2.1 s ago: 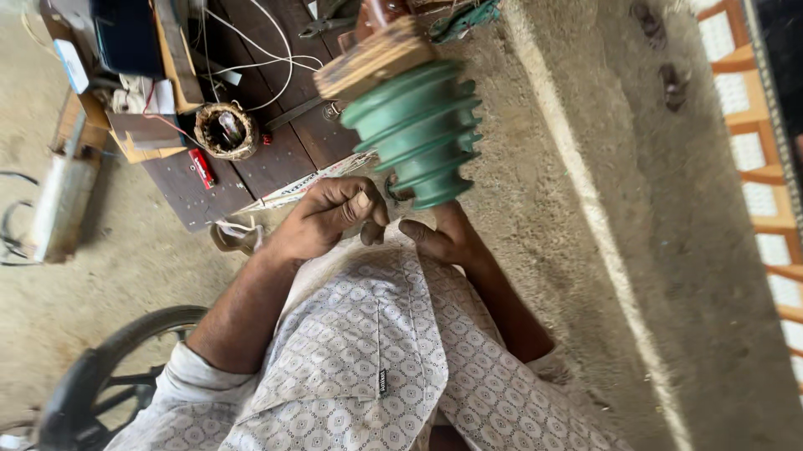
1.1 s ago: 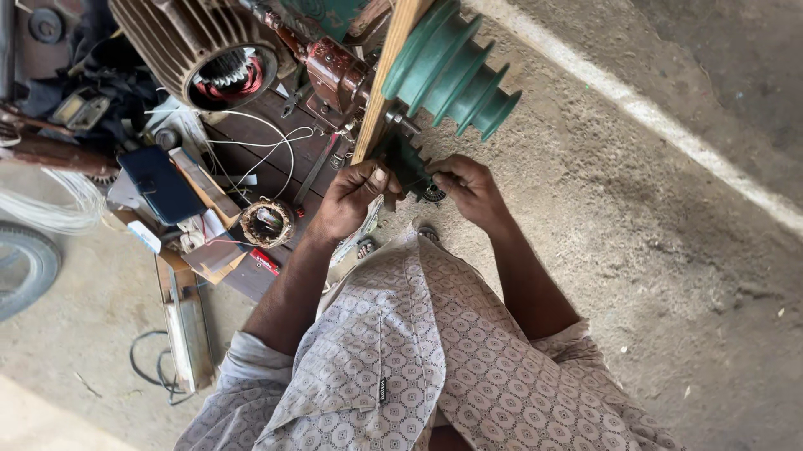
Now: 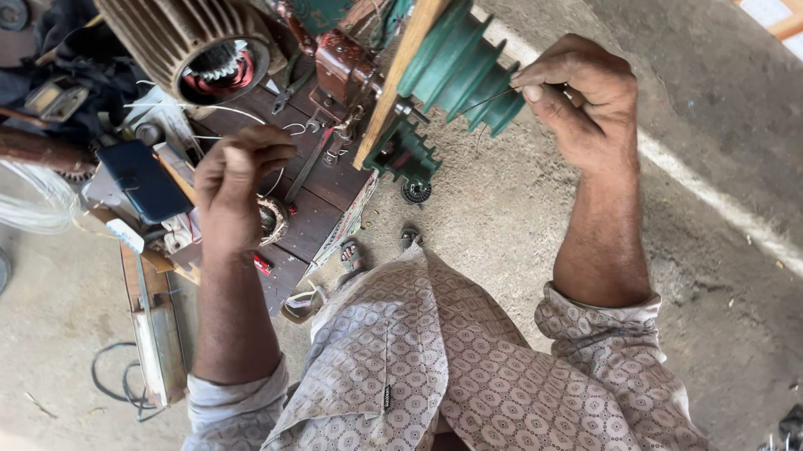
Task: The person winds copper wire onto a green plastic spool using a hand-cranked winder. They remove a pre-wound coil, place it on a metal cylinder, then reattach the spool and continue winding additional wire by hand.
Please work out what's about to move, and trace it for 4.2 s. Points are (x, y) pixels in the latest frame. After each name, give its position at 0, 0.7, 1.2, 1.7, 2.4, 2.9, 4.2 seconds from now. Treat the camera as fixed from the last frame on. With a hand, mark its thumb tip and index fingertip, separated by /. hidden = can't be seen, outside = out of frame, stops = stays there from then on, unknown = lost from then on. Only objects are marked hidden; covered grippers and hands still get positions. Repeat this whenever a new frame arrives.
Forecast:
green stepped spool former on wooden board: (449, 73) (449, 73) (450, 84) (440, 99) (461, 91) (439, 100) (446, 92)
copper wire: (489, 98) (476, 79) (452, 128) (390, 102) (482, 109) (463, 124) (470, 114)
left hand: (247, 153)/(271, 141) (419, 180)/(429, 170) (405, 157)/(411, 147) (309, 4)/(311, 10) (372, 51)/(381, 12) outside outside/(419, 10)
right hand: (527, 85)/(525, 82) (519, 49)/(514, 51) (434, 147)/(461, 106) (412, 136)/(454, 118) (430, 126)/(475, 110) (466, 115)/(460, 112) (421, 187)/(424, 200)

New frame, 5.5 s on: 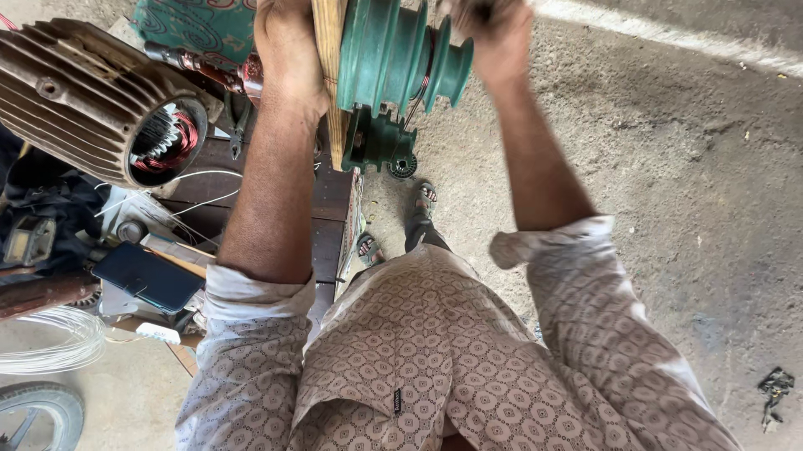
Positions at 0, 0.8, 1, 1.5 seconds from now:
right hand: (492, 18)/(448, 42) (394, 143)/(387, 137) (375, 211)/(373, 198) outside

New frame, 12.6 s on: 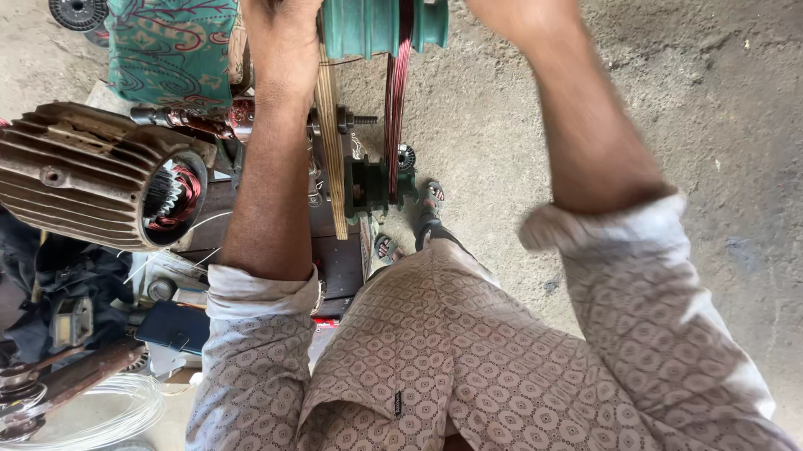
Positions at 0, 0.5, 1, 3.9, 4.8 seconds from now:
green stepped spool former on wooden board: (374, 30) (375, 29) (376, 28) (377, 73) (371, 98)

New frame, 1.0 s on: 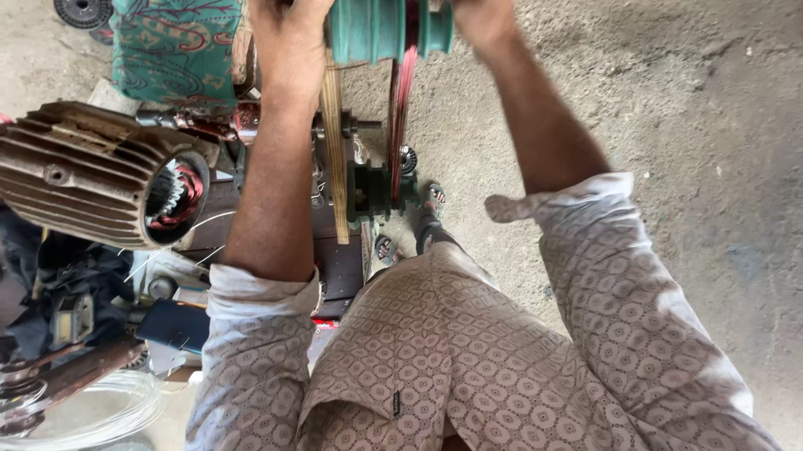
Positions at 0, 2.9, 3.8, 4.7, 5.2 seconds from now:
green stepped spool former on wooden board: (379, 33) (379, 77) (374, 103) stops
left hand: outside (337, 78)/(297, 23) (343, 133)/(299, 32) (342, 123)/(307, 48) (339, 123)/(308, 41)
right hand: outside/(431, 5) (427, 19)/(423, 32) outside/(438, 24) unknown

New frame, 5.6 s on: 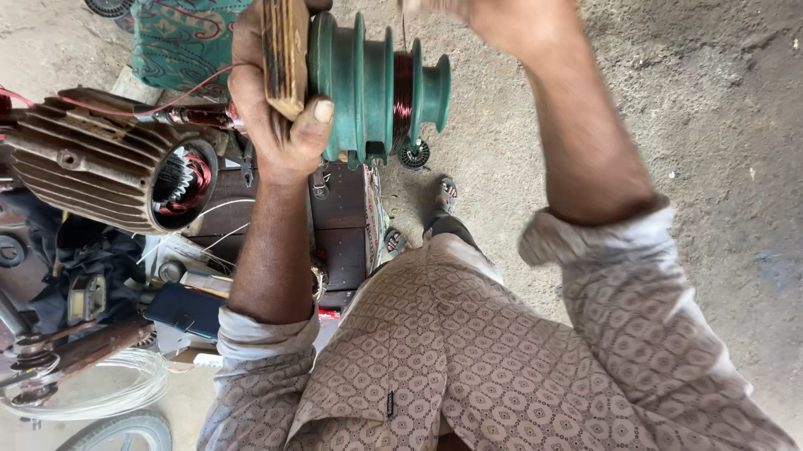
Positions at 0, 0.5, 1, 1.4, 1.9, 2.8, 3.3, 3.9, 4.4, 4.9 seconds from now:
left hand: (334, 109)/(300, 16) (332, 110)/(307, 36) (340, 115)/(312, 39) (336, 110)/(302, 30) (341, 116)/(313, 21) (339, 113)/(313, 21) (337, 116)/(309, 39) (336, 111)/(303, 27) (330, 115)/(299, 19) (336, 108)/(292, 14)

